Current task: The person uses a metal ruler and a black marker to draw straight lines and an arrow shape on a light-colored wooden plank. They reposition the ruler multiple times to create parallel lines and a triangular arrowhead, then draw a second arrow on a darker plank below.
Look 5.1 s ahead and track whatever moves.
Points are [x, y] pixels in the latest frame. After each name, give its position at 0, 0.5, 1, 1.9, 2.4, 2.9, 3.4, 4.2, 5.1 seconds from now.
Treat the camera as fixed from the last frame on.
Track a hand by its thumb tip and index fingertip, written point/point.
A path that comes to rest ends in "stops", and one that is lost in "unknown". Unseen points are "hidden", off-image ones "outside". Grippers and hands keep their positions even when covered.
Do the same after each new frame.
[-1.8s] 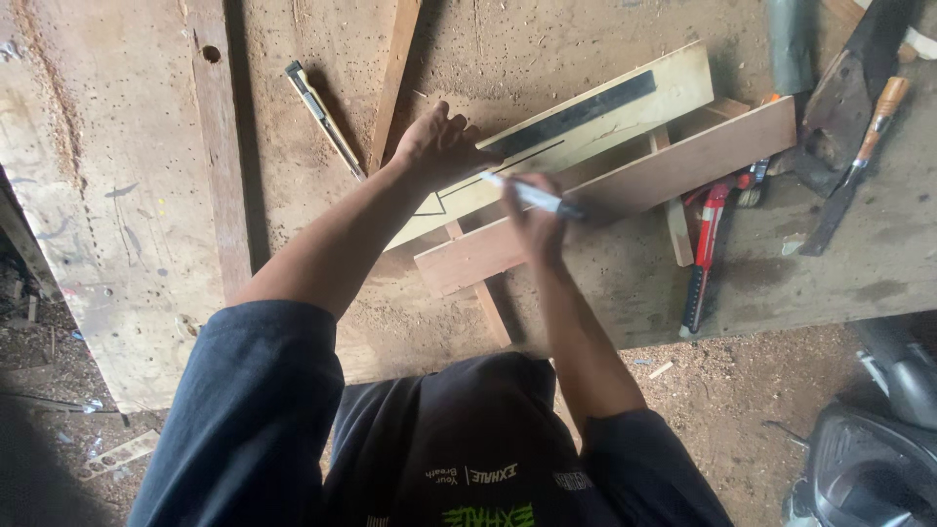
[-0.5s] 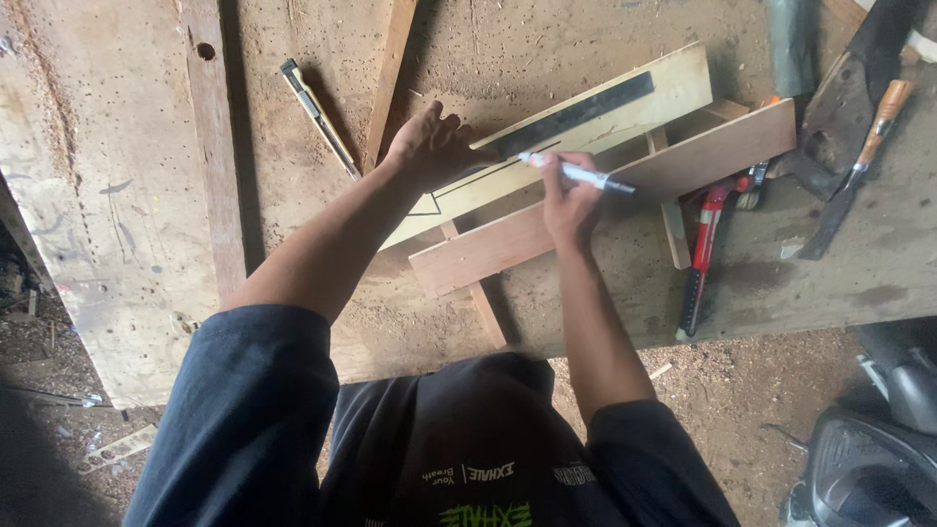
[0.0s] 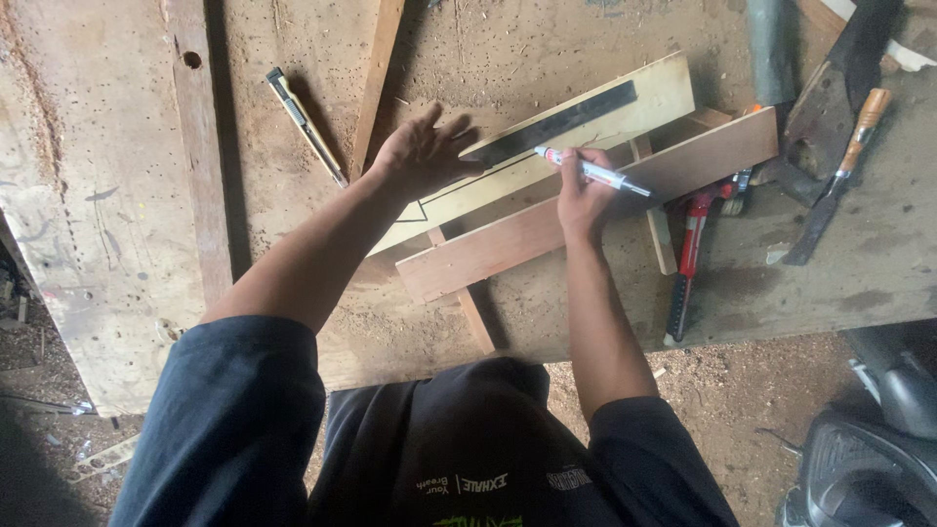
metal ruler: [527, 138] [512, 142] [512, 145] [514, 143] [515, 143] [514, 143] [513, 143] [494, 134] [498, 129]
white-barreled black marker: [593, 171] [548, 190] [539, 188] [564, 188] [563, 186] [576, 180] [614, 182] [615, 212] [667, 178]
left hand: [451, 178]/[485, 165] [434, 124]/[455, 127] [430, 130]/[444, 125] [431, 131]/[444, 128] [423, 128]/[466, 134] [439, 121]/[472, 138] [447, 186]/[473, 169] [406, 179]/[411, 149] [390, 97]/[393, 96]
right hand: [569, 151]/[570, 152] [523, 175]/[525, 177] [512, 174]/[516, 173] [541, 170]/[544, 168] [539, 170]/[542, 168] [551, 164]/[557, 161] [597, 162]/[601, 154] [594, 194]/[595, 177] [644, 163]/[649, 142]

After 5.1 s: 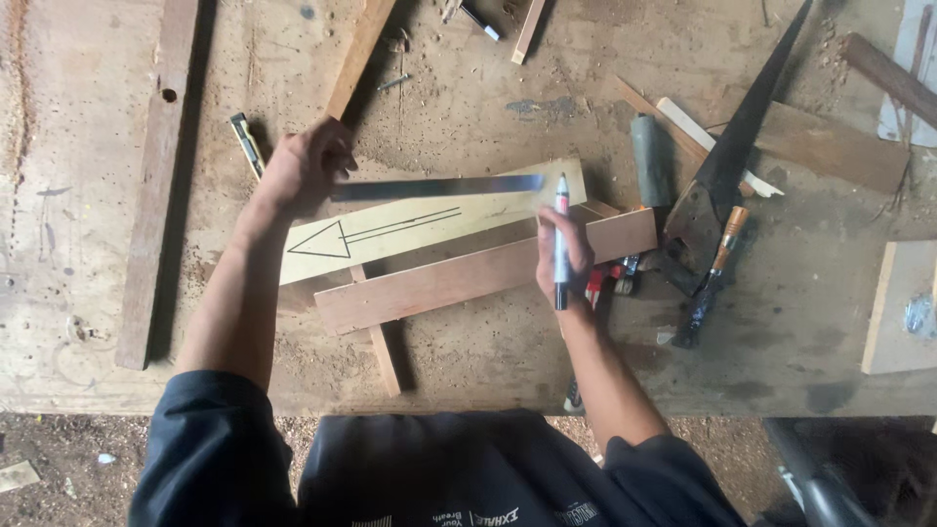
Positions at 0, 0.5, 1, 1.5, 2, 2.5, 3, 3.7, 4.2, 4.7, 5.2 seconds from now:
metal ruler: [432, 187] [440, 173] [439, 167] [411, 250] [447, 242] [448, 224] [451, 220] stops
white-barreled black marker: [561, 242] [524, 224] [547, 232] [507, 238] [496, 272] [492, 267] [468, 260] [475, 266] [478, 264] [565, 224] [525, 218]
left hand: [339, 151]/[343, 151] [384, 193]/[382, 177] [370, 172]/[376, 176] [372, 186]/[370, 195] [448, 177]/[448, 177] [432, 271]/[420, 170] [443, 278]/[426, 188] [458, 276]/[440, 187] [450, 271]/[442, 188] [457, 254]/[426, 185] [486, 304]/[477, 263]
right hand: [544, 228]/[547, 211] [507, 211]/[508, 197] [530, 216]/[531, 203] [496, 236]/[486, 221] [477, 271]/[479, 253] [452, 279]/[477, 250] [465, 256]/[463, 243] [454, 259]/[468, 252] [460, 264]/[472, 253] [559, 209]/[550, 195] [495, 209]/[498, 208]

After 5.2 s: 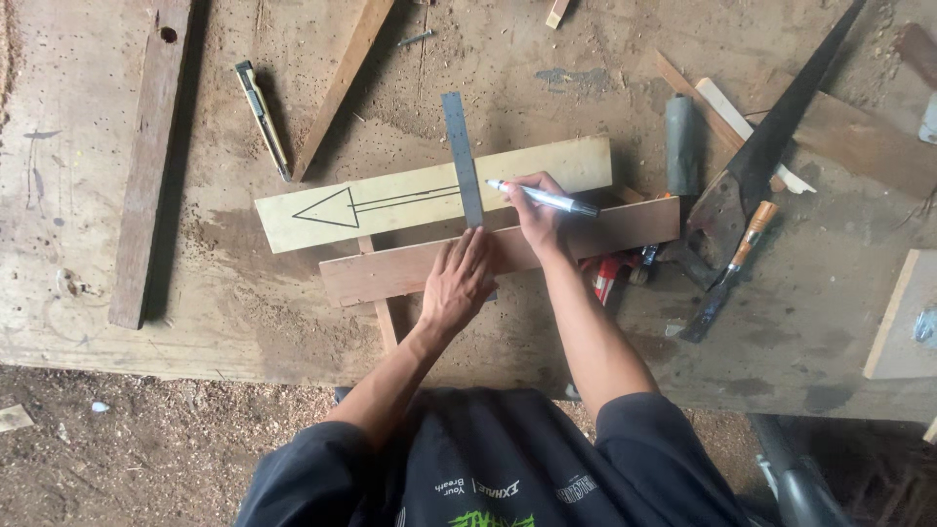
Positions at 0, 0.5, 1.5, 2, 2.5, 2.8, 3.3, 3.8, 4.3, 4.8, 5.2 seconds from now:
metal ruler: [470, 196] [470, 194] [470, 198] [471, 196] [471, 195] [470, 197] [469, 197] [469, 200] [451, 202] [461, 210] [467, 206]
white-barreled black marker: [543, 198] [541, 196] [539, 199] [534, 195] [534, 196] [546, 193] [517, 257] [488, 248] [564, 240] [553, 227] [554, 230]
left hand: [495, 285]/[488, 241] [495, 289]/[486, 244] [447, 221]/[459, 151] [473, 245]/[460, 157] [472, 244]/[462, 158] [471, 241]/[461, 157] [479, 296]/[472, 250] [486, 300]/[464, 244] [465, 250]/[436, 225] [473, 253]/[443, 236] [474, 233]/[461, 237]
right hand: [512, 185]/[516, 184] [509, 185]/[512, 184] [508, 189]/[512, 188] [502, 185]/[505, 183] [502, 184]/[504, 185] [516, 180]/[517, 181] [497, 237]/[497, 227] [467, 236]/[481, 224] [556, 227]/[558, 202] [523, 206]/[523, 197] [526, 206]/[527, 197]

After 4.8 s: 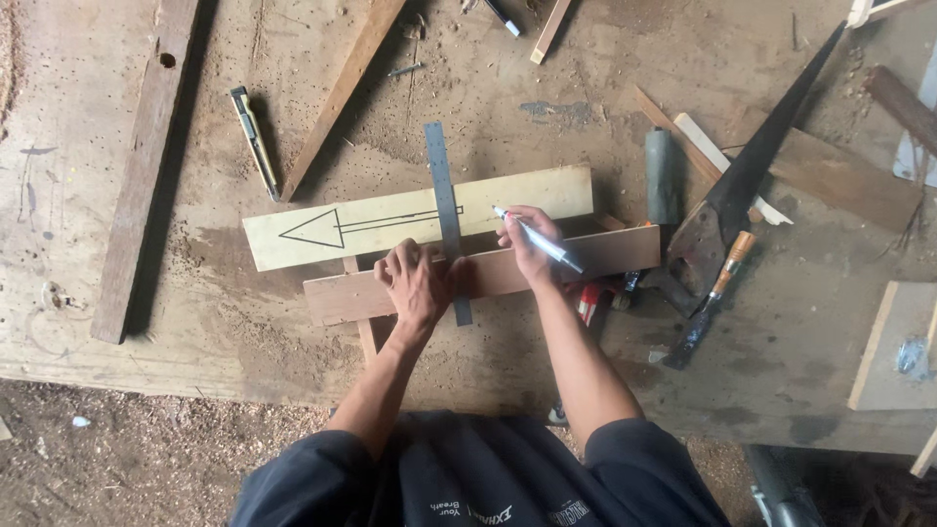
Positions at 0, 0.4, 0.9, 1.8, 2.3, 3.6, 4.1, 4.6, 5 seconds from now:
metal ruler: [449, 224] [455, 220] [466, 214] [466, 216] [462, 220] [452, 240] [450, 227] [456, 280] [492, 287]
white-barreled black marker: [537, 239] [539, 242] [538, 243] [538, 242] [539, 242] [529, 203] [553, 249] [501, 310] [511, 310]
left hand: [461, 265]/[432, 250] [462, 246]/[450, 249] [470, 241]/[458, 245] [472, 242]/[457, 243] [469, 248]/[456, 256] [445, 274]/[438, 259] [438, 264]/[435, 259] [441, 267]/[449, 268] [467, 309]/[473, 259]
right hand: [508, 220]/[509, 211] [512, 219]/[512, 211] [512, 221]/[513, 213] [512, 219]/[511, 212] [512, 219]/[510, 211] [486, 200]/[493, 202] [514, 232]/[517, 227] [487, 297]/[492, 285] [514, 290]/[510, 291]

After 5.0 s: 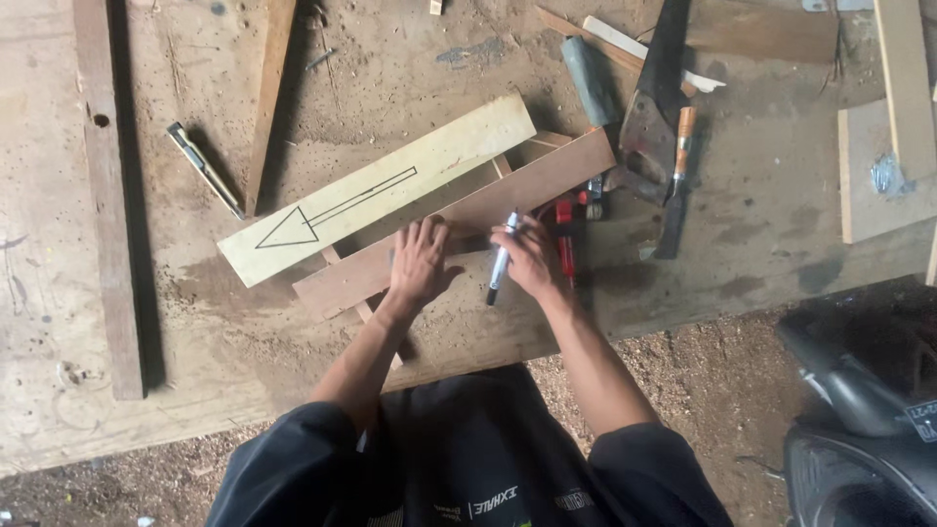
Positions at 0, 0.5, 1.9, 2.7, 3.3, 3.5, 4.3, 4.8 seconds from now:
metal ruler: [476, 243] [460, 244] [422, 253] [418, 256] stops
white-barreled black marker: [501, 259] [515, 249] [444, 260] stops
wooden sign with light and dark planks: [417, 208] [381, 213] [299, 276] [294, 281] stops
left hand: [459, 272]/[448, 222] [398, 270]/[376, 223] [428, 315]/[416, 275] stops
right hand: [498, 239]/[494, 241] [508, 238]/[508, 234] [444, 241]/[426, 238] [438, 252]/[422, 244] [431, 256]/[425, 248] stops

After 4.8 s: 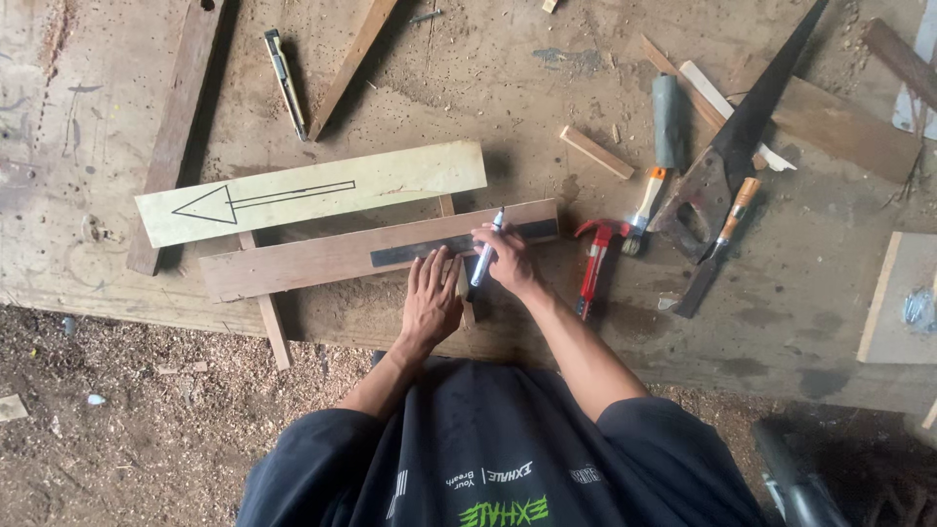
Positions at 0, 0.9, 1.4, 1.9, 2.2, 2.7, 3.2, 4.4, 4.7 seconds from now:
metal ruler: [464, 243] [467, 227] stops
white-barreled black marker: [486, 253] [488, 246] [553, 256] [591, 236] [569, 220] [557, 211] [535, 209] [531, 208] [566, 207]
left hand: [461, 298]/[455, 253] [457, 272]/[458, 231] [482, 270]/[487, 228] [511, 284]/[519, 239] stops
right hand: [477, 246]/[477, 235] [479, 237]/[484, 226] [540, 235]/[543, 223] [560, 219]/[559, 214] [532, 213]/[532, 211] [521, 212]/[524, 210] [501, 216]/[507, 213] [499, 215]/[505, 212] [533, 217]/[540, 216]

